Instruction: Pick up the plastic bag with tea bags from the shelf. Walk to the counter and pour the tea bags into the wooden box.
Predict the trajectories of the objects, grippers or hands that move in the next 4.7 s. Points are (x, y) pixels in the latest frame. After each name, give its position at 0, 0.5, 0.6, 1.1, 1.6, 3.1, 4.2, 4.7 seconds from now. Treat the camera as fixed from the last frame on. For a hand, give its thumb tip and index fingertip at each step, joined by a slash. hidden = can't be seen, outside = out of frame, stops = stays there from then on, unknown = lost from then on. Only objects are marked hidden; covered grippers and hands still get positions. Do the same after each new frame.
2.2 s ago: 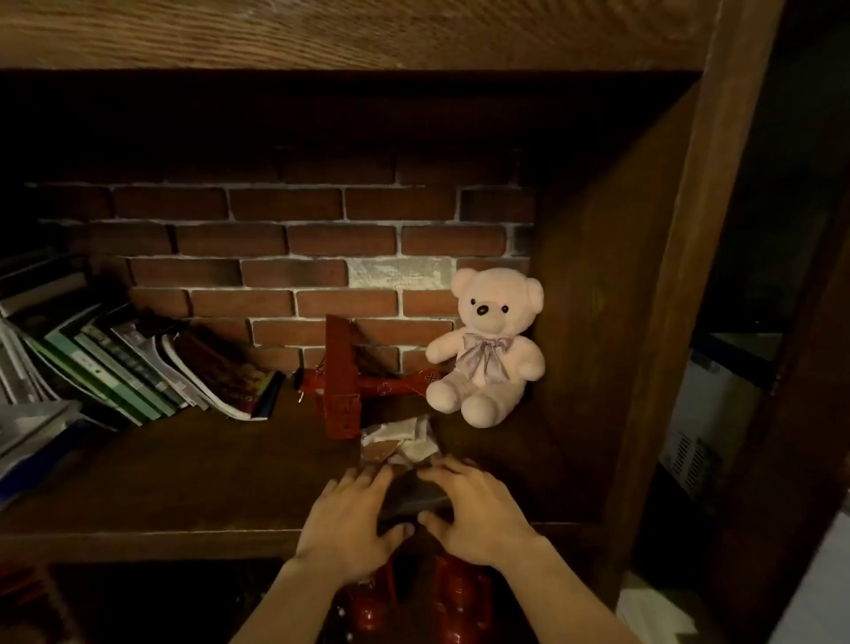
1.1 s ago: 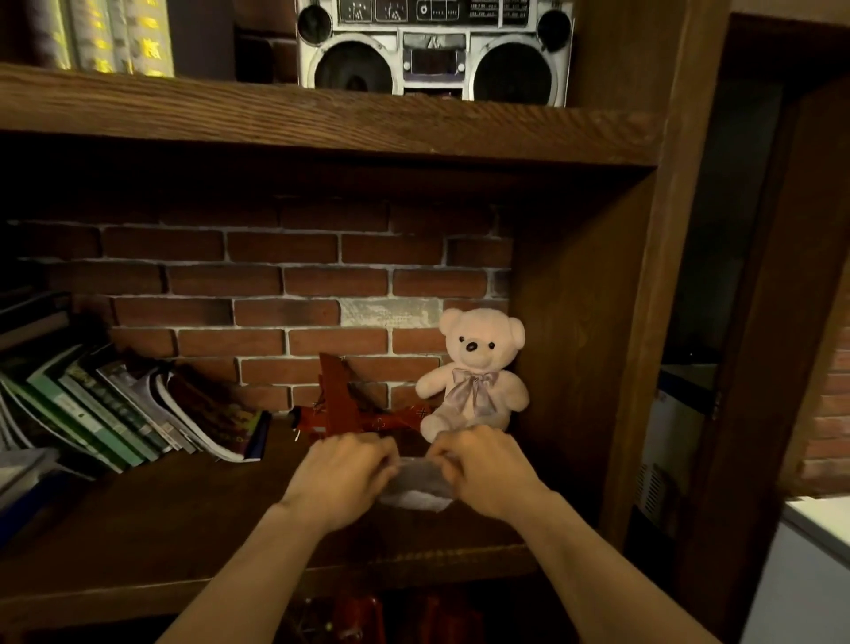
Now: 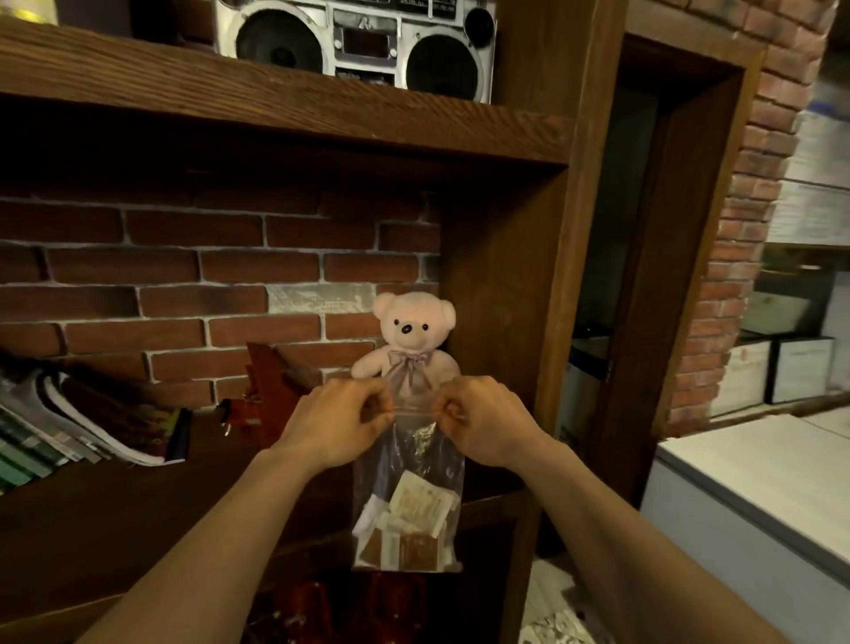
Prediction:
clear zip plastic bag: (409, 494) (530, 498) (575, 527) outside hidden hidden outside hidden
left hand: (392, 414)/(387, 410) (517, 445)/(513, 445) (565, 459)/(562, 460) outside unknown
right hand: (444, 416)/(437, 422) (573, 462)/(556, 453) (624, 482)/(605, 469) outside unknown

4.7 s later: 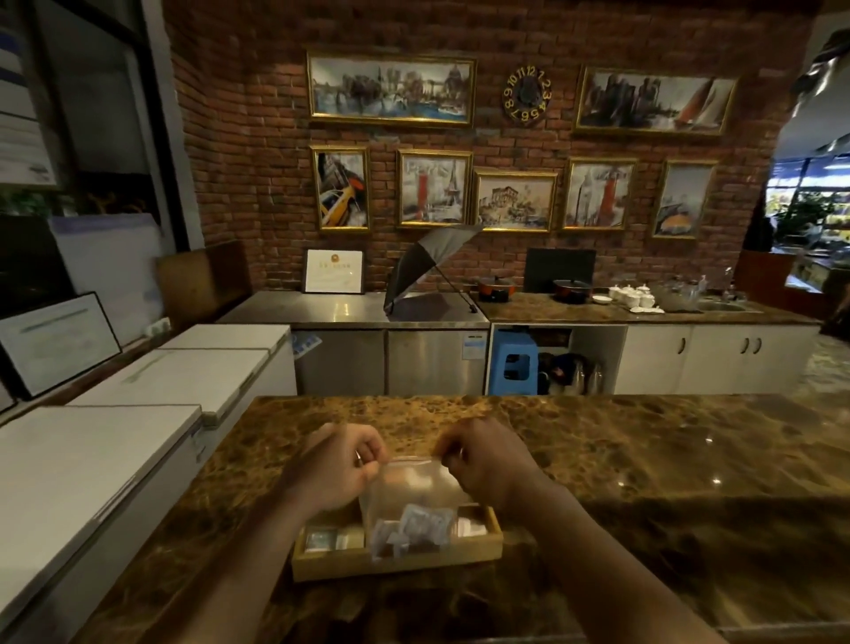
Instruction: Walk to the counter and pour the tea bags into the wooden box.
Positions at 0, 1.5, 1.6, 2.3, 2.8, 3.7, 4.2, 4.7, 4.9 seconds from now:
clear zip plastic bag: (413, 510) (425, 443) (422, 443) (419, 448) (422, 443) (416, 447) (403, 434) (425, 402) (417, 403)
left hand: (378, 465)/(384, 463) (419, 403)/(423, 409) (414, 404)/(422, 411) (419, 406)/(424, 404) (423, 402)/(415, 402) (385, 407)/(383, 408) (396, 390)/(399, 388) (402, 359)/(401, 359) (378, 371)/(382, 373)
right hand: (446, 456)/(431, 454) (442, 393)/(437, 390) (443, 385)/(446, 375) (420, 402)/(421, 406) (429, 403)/(426, 408) (447, 408)/(448, 417) (453, 400)/(454, 413) (439, 451)/(441, 430) (439, 435)/(442, 430)

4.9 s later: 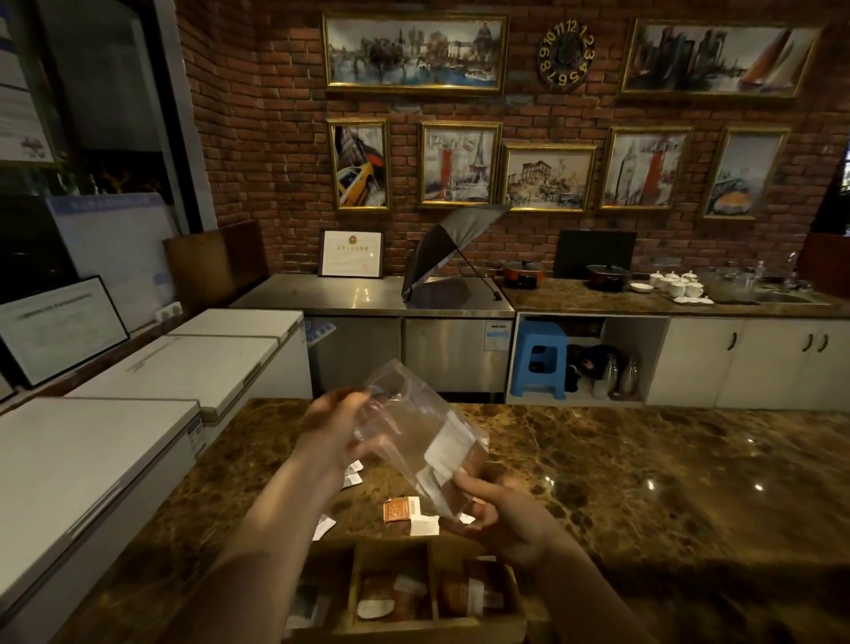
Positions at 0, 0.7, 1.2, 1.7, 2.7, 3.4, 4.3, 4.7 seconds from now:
clear zip plastic bag: (418, 440) (422, 515) (417, 539) (420, 534) (409, 515) (425, 510) (475, 514) (475, 504)
left hand: (368, 397)/(375, 398) (394, 419)/(388, 403) (431, 492)/(431, 467) (418, 485)/(412, 469) (406, 472)/(408, 444) (420, 460)/(421, 430) (472, 488)/(472, 465) (468, 478)/(466, 454)
right hand: (446, 489)/(452, 471) (464, 496)/(476, 474) (441, 514)/(445, 476) (443, 501)/(436, 474) (438, 470)/(429, 453) (454, 460)/(445, 445) (499, 487)/(487, 472) (494, 474)/(483, 463)

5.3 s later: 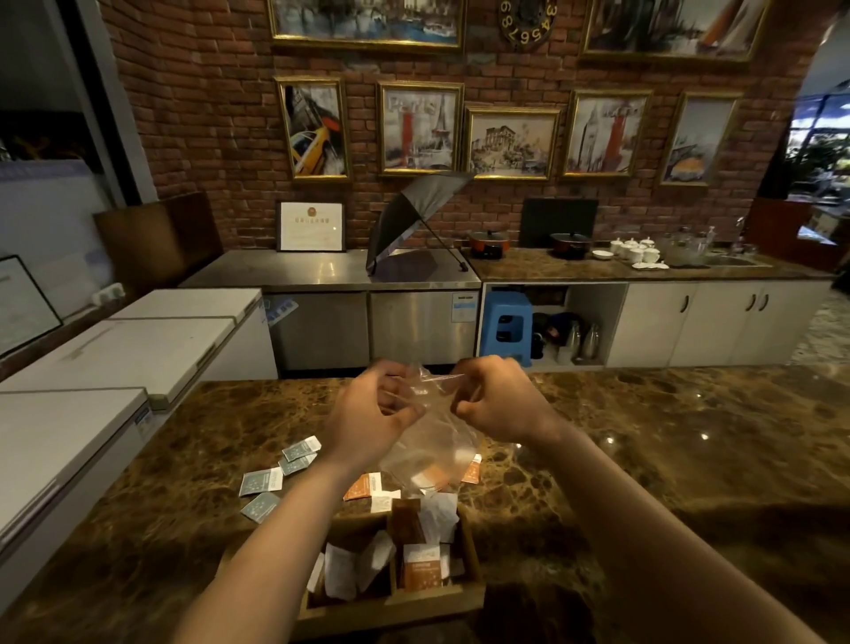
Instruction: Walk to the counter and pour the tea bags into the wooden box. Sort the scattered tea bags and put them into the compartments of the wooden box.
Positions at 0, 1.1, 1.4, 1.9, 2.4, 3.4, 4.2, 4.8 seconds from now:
clear zip plastic bag: (429, 436) (613, 543) (601, 550) (616, 553) stops
orange and white tea bag packet: (341, 571) (341, 571) (341, 571) (341, 571) (341, 576) (351, 544) (341, 581) hidden
left hand: (426, 407)/(414, 375) (597, 581)/(601, 537) (592, 584)/(592, 539) (361, 517)/(359, 480) (340, 570)/(348, 560) (344, 544)/(353, 518) (300, 532)/(315, 486) (424, 525)/(423, 477)
right hand: (455, 407)/(449, 388) (647, 551)/(667, 502) (627, 554)/(626, 520) (430, 505)/(433, 470) (411, 514)/(402, 490) (388, 533)/(376, 529) (360, 531)/(350, 520) (445, 513)/(444, 490)

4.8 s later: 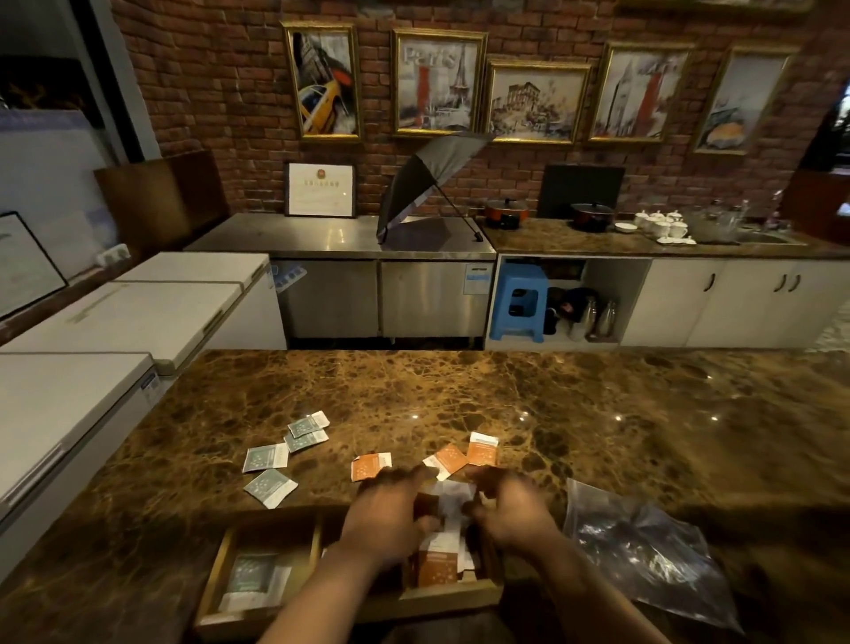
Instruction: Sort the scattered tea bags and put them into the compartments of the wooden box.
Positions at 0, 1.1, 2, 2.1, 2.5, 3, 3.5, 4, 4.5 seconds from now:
white-backed tea bag packet: (454, 497) (447, 492) (461, 464) (462, 467) (492, 500) (474, 502) (455, 506) (449, 502) (444, 510)
orange and white tea bag packet: (425, 505) (409, 484) (366, 562) stops
left hand: (440, 515)/(440, 463) (390, 479)/(399, 457) (356, 543)/(358, 529) (387, 519)/(388, 493) (428, 490)/(441, 472) (444, 559)/(448, 544) (436, 506)/(435, 462) (441, 517)/(433, 484) (410, 539)/(426, 535)
right hand: (462, 503)/(461, 477) (451, 490)/(442, 479) (466, 441)/(464, 437) (464, 446)/(463, 442) (501, 474)/(492, 473) (482, 480)/(476, 474) (456, 482)/(455, 475) (454, 474)/(460, 476) (453, 527)/(454, 518)

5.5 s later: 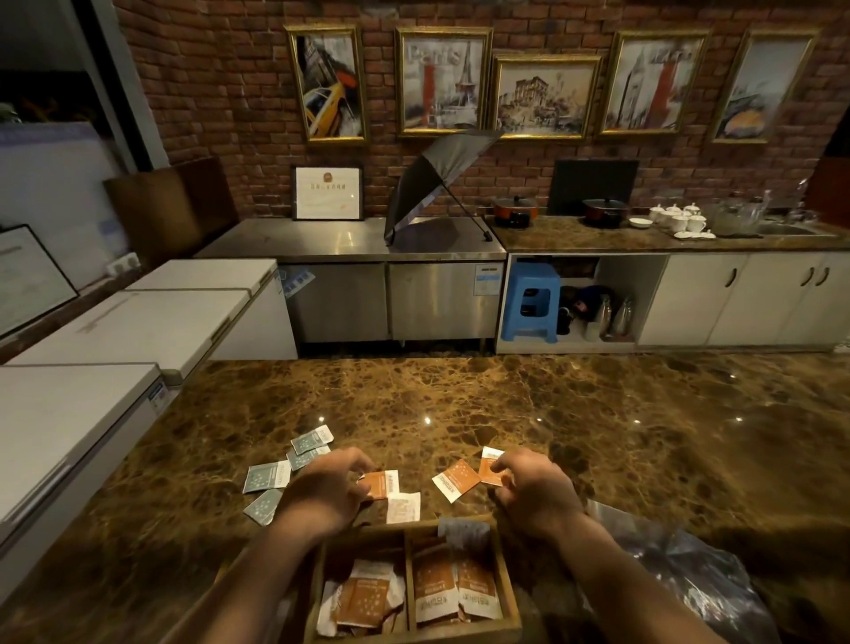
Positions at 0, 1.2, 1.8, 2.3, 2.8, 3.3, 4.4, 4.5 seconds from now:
orange tea bag packet: (380, 485) (368, 511) (379, 599) (365, 604) (365, 604) (365, 604) hidden hidden
orange tea bag packet: (493, 466) (484, 521) (462, 589) (462, 589) (462, 589) (462, 589) hidden hidden
orange tea bag packet: (456, 479) (456, 479) (456, 479) (456, 479) (445, 485) (451, 485) (433, 544) (433, 556)
white tea bag packet: (404, 507) (404, 507) (404, 507) (404, 507) (404, 507) (407, 508) (380, 572) (377, 591)
left hand: (368, 480)/(373, 465) (375, 522)/(367, 514) (386, 606)/(376, 593) (311, 552)/(309, 541) (336, 470)/(340, 451) (408, 520)/(411, 472) (375, 611)/(376, 583) (375, 635)/(369, 611)
right hand: (497, 484)/(489, 459) (470, 513)/(457, 494) (480, 530)/(474, 513) (410, 528)/(404, 509) (445, 494)/(439, 479) (455, 484)/(443, 450) (427, 555)/(430, 530) (424, 563)/(436, 541)

